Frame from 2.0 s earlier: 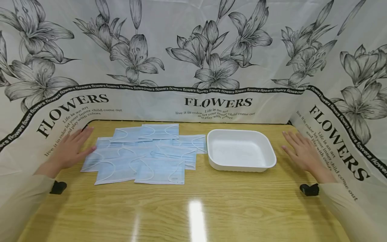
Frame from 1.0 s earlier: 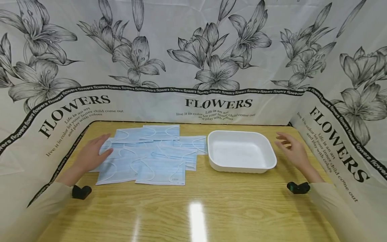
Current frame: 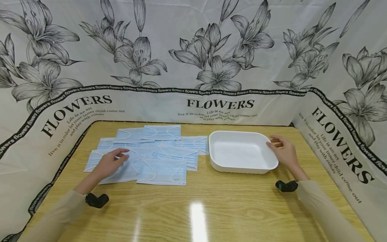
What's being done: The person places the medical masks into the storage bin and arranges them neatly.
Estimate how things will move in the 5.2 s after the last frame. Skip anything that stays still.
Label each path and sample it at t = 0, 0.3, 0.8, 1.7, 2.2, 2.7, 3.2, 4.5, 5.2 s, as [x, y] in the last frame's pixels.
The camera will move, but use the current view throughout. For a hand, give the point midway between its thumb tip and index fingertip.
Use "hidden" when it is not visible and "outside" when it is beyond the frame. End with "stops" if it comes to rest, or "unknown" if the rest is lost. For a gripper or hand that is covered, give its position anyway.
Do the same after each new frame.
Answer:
light blue medical mask: [162, 172] [162, 172] [162, 172] [162, 172] [163, 172] [164, 171] [165, 171] [170, 161] [180, 153]
left hand: [136, 152] [139, 156] [144, 159] [149, 160] [151, 162] [152, 160] [153, 158] [155, 149] [166, 141]

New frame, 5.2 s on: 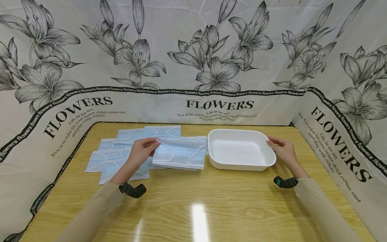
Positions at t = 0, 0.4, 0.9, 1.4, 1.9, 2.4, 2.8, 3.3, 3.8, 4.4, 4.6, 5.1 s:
light blue medical mask: [180, 153] [187, 151] [195, 149] [205, 144] [214, 143] [225, 143] [229, 144] [232, 143] [235, 144] [240, 145] [243, 145] [246, 146]
left hand: [165, 141] [173, 138] [180, 135] [189, 132] [199, 132] [210, 132] [214, 132] [219, 131] [223, 131] [230, 133] [232, 134] [234, 135]

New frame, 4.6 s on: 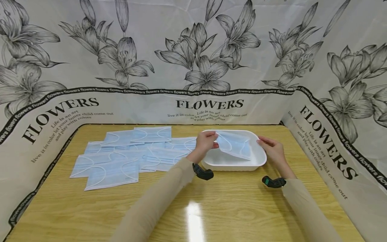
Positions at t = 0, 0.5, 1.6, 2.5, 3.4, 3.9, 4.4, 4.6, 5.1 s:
left hand: [222, 134] [225, 135] [226, 140] [221, 141] [215, 136] [206, 137] [196, 139] [191, 140] [180, 142]

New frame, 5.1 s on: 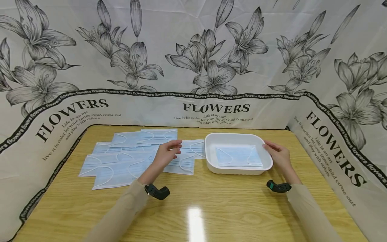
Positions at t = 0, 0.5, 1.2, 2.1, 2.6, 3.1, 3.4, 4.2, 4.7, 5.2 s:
left hand: [187, 144] [176, 144] [161, 146] [157, 148] [158, 150] [159, 151] [160, 151] [161, 150] stops

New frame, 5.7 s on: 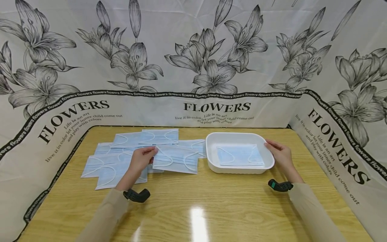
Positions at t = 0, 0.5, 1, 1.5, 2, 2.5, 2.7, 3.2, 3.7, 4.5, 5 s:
light blue medical mask: [175, 159] [175, 159] [175, 158] [176, 156] [180, 153] [183, 151] [186, 151] [194, 150] [203, 149] [213, 147] [220, 146]
left hand: [163, 148] [162, 147] [162, 146] [163, 144] [165, 141] [169, 138] [172, 138] [180, 138] [189, 137] [200, 136] [207, 137]

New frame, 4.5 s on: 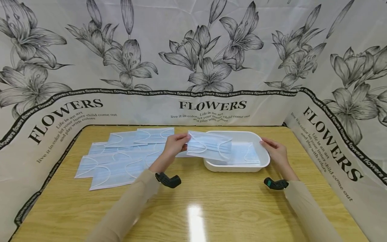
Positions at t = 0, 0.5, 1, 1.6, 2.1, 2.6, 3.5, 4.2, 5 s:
light blue medical mask: [209, 146] [216, 145] [224, 145] [233, 144] [236, 144] [240, 147] [240, 150] [239, 150] [237, 152]
left hand: [196, 135] [203, 136] [212, 135] [221, 135] [225, 135] [229, 136] [229, 140] [228, 141] [222, 139]

